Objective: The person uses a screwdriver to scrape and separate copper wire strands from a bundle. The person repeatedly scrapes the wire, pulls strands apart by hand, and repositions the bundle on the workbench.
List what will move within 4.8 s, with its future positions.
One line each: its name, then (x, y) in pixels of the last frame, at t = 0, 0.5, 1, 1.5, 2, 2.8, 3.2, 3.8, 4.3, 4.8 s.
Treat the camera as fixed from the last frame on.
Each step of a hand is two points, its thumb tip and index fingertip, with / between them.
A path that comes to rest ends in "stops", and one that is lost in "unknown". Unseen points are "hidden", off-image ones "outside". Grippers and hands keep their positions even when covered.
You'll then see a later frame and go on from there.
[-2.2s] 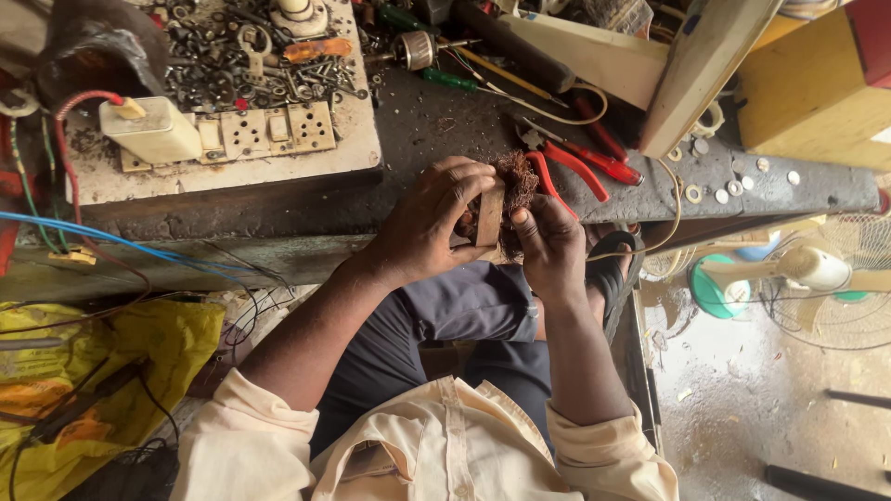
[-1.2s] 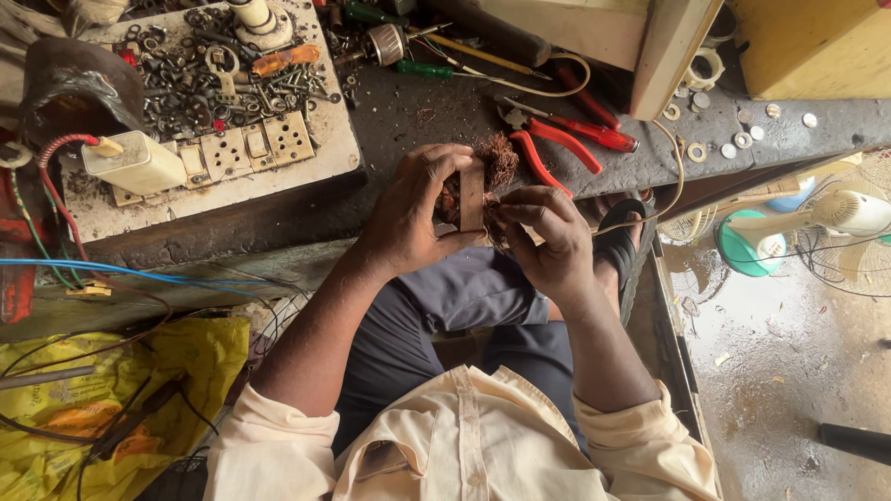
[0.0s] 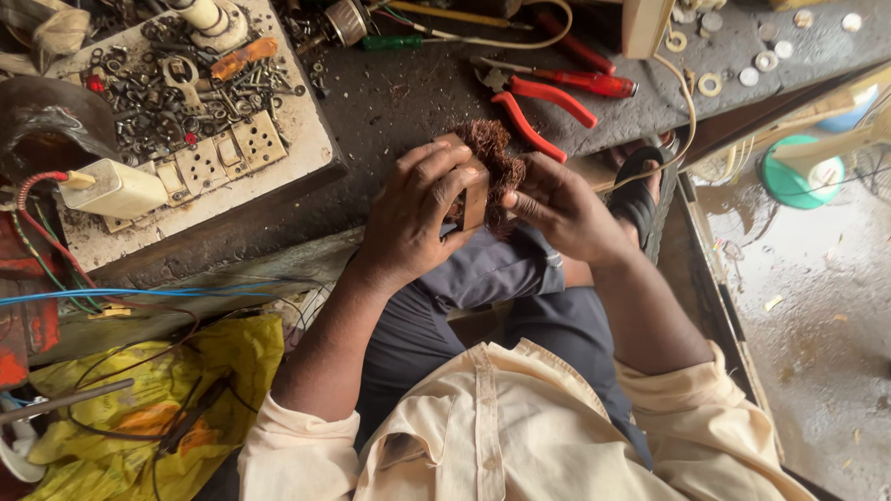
copper wire bundle in metal core: (480, 181) (481, 182) (481, 178) (478, 174) (475, 170) (476, 172) (466, 169) (441, 158) (460, 124) (461, 137)
red-handled screwdriver: (557, 77) (557, 77) (557, 77) (557, 77) (557, 77) (557, 77) (557, 77) (582, 81) (564, 238) (525, 242)
left hand: (473, 228)/(473, 171) (477, 228)/(472, 162) (474, 227)/(472, 152) (477, 222)/(470, 134) (479, 221)/(467, 130) (479, 225)/(468, 134) (462, 216)/(437, 126) (468, 207)/(411, 126) (494, 178)/(428, 131) (491, 183)/(436, 142)
right hand: (508, 201)/(497, 173) (496, 182)/(490, 161) (507, 207)/(514, 172) (515, 215)/(497, 188) (503, 206)/(513, 190) (506, 207)/(509, 181) (538, 204)/(551, 170) (614, 103)/(607, 83) (578, 282)/(587, 239) (546, 278)/(540, 242)

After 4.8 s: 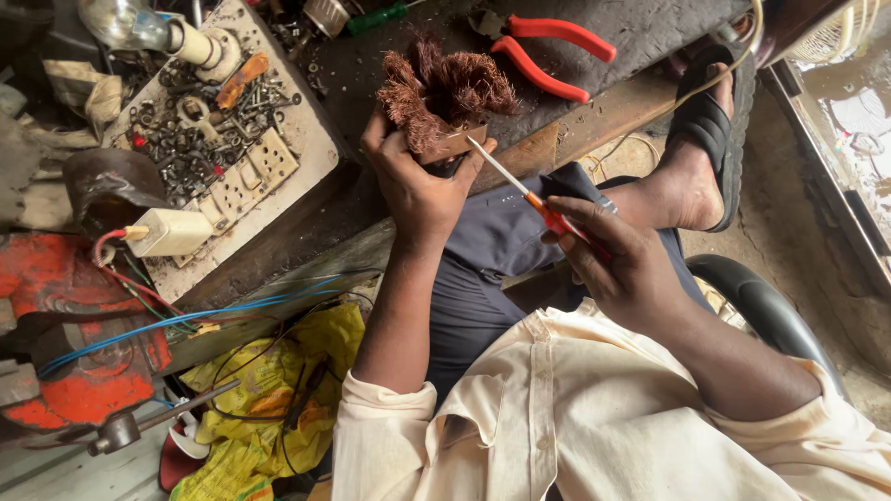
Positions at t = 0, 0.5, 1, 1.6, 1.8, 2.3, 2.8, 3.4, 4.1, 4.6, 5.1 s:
copper wire bundle in metal core: (441, 109) (454, 111) (453, 111) (451, 105) (451, 106) (449, 105) (445, 109) (436, 108) (423, 103) (427, 107) (427, 109)
red-handled screwdriver: (540, 206) (554, 198) (556, 192) (552, 172) (546, 179) (538, 186) (529, 184) (521, 192) (502, 183) (475, 161) (476, 155)
left hand: (491, 148)/(411, 125) (491, 152)/(423, 127) (482, 160)/(392, 92) (477, 159)/(398, 95) (476, 157)/(398, 95) (472, 159)/(398, 94) (447, 159)/(400, 103) (418, 142)/(415, 125) (404, 138)/(392, 104) stops
right hand: (565, 244)/(553, 205) (583, 238)/(570, 200) (590, 229)/(569, 189) (593, 180)/(554, 165) (580, 202)/(552, 175) (558, 215)/(541, 174) (549, 210)/(529, 170) (526, 229)/(523, 170) (510, 221)/(514, 163) (491, 201)/(497, 150) (495, 198)/(496, 144)

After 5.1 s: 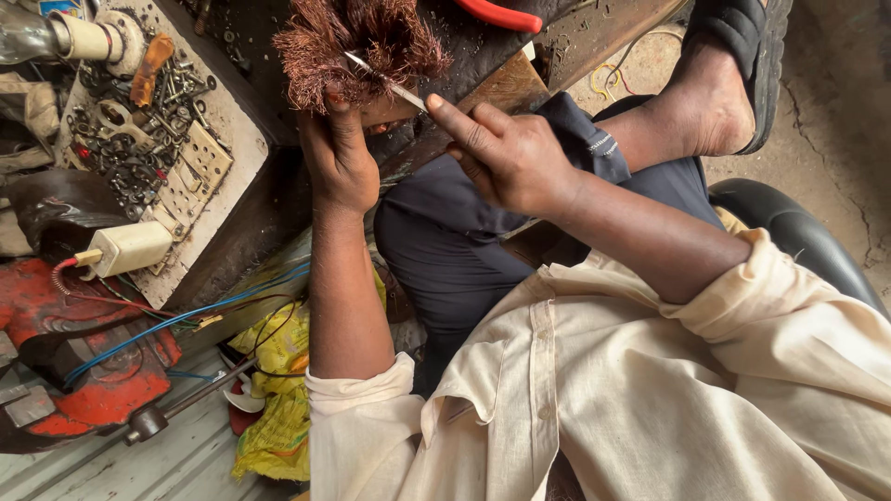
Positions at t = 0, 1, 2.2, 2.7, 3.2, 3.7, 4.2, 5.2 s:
copper wire bundle in metal core: (362, 61) (394, 68) (343, 76) (346, 70) (356, 62) (361, 67) (347, 86) (332, 98)
red-handled screwdriver: (423, 107) (445, 116) (411, 51) (416, 36) (411, 42) (404, 36) (390, 45) (369, 85)
left hand: (333, 102)/(334, 65) (398, 108)/(357, 49) (326, 103)/(323, 56) (368, 116)/(273, 55) (360, 83)/(337, 49) (356, 97)/(328, 61) (368, 134)/(326, 79) (357, 130)/(327, 111)
right hand: (455, 153)/(435, 93) (444, 103)/(447, 155) (388, 104)/(364, 6) (397, 77)/(364, 1) (380, 88)/(362, 9) (386, 89)/(362, 10) (376, 87)/(352, 46) (362, 133)/(328, 66)

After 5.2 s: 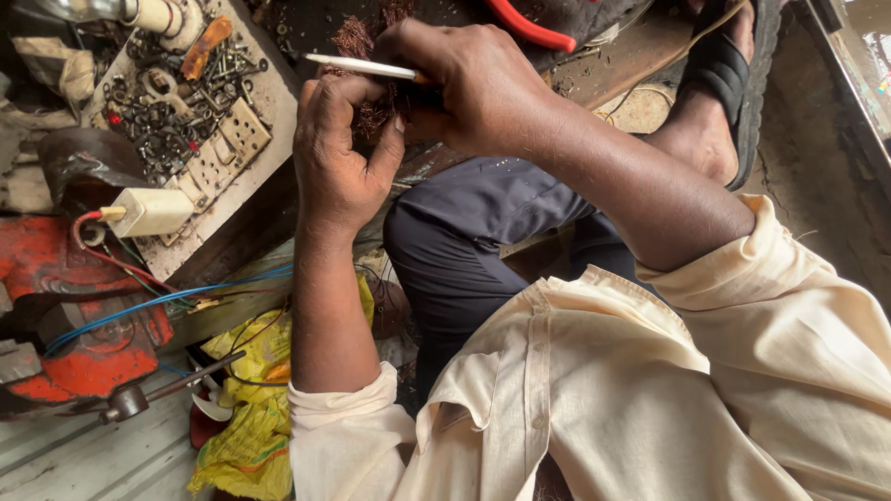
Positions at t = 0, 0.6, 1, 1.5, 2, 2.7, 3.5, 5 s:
copper wire bundle in metal core: (383, 84) (383, 82) (390, 80) (389, 82) (397, 84) (398, 86) (398, 93) (377, 113)
red-handled screwdriver: (419, 77) (436, 38) (582, 192) (540, 231) (488, 189) (477, 194) (469, 175) (453, 179)
left hand: (399, 118)/(376, 95) (393, 113)/(359, 78) (380, 109)/(355, 79) (390, 135)/(365, 97) (400, 136)/(377, 92) (405, 138)/(375, 95) (425, 147)/(369, 92) (413, 163)/(379, 157)
right hand: (403, 122)/(387, 53) (415, 100)/(395, 19) (582, 216)/(564, 185) (564, 273)/(530, 216) (508, 235)/(483, 174) (493, 231)/(470, 176) (476, 205)/(448, 148) (444, 177)/(439, 169)

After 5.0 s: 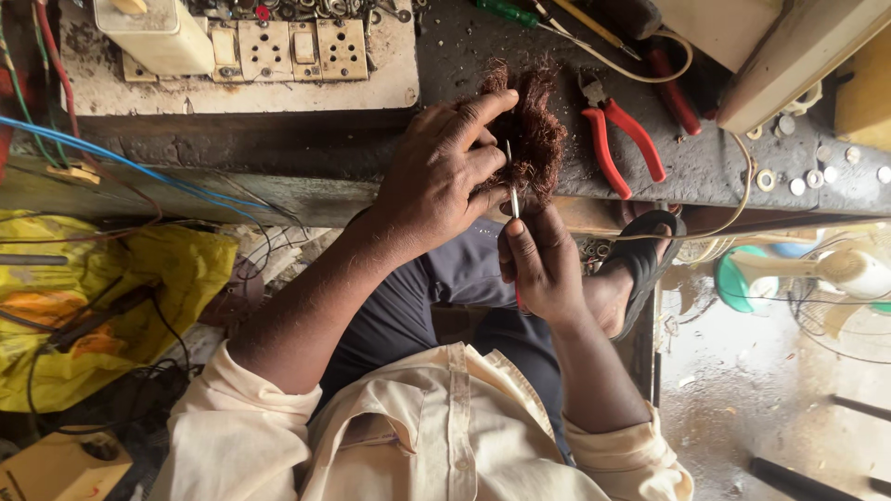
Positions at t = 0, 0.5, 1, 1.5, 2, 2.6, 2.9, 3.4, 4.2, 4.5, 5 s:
copper wire bundle in metal core: (518, 139) (516, 136) (515, 136) (507, 132) (500, 122) (496, 118) (498, 117) (501, 117) (500, 126) stops
red-handled screwdriver: (517, 227) (516, 230) (520, 229) (510, 227) (502, 223) (504, 224) (506, 227) (517, 257) (522, 281) stops
left hand: (509, 195)/(488, 170) (508, 203)/(496, 169) (513, 193)/(493, 171) (509, 183)/(486, 169) (497, 165)/(479, 156) (489, 135)/(471, 135) (486, 136)/(472, 132) (500, 162)/(489, 137) (489, 184)/(505, 131) (501, 158)/(506, 112) (492, 158)/(504, 123)
right hand: (515, 221)/(504, 210) (527, 221)/(507, 216) (528, 221)/(510, 214) (519, 217)/(504, 212) (511, 211)/(493, 210) (511, 204)/(492, 207) (517, 209)/(496, 211) (518, 246)/(509, 248) (521, 268)/(517, 267) stops

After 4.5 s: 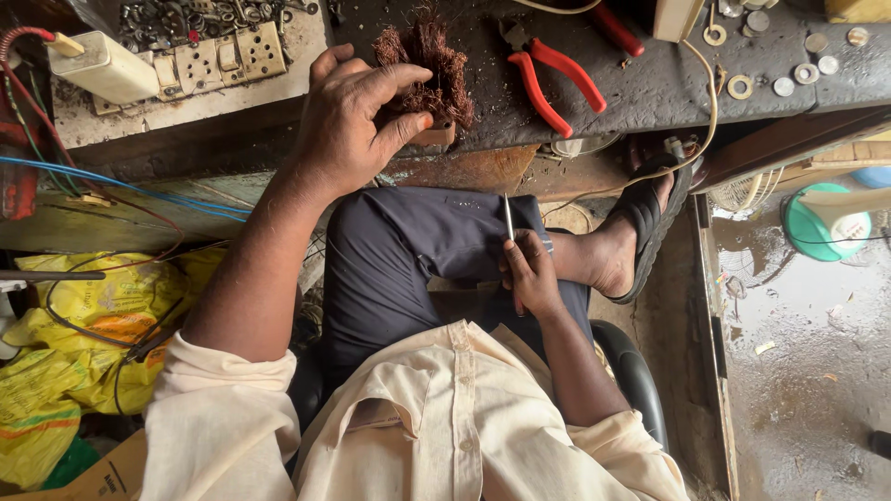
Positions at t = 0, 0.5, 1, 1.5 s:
copper wire bundle in metal core: (423, 86) (424, 91) (429, 89) (459, 99)
left hand: (430, 121)/(423, 76) (421, 123)/(422, 86) (430, 132)/(431, 91) (478, 142)/(455, 23)

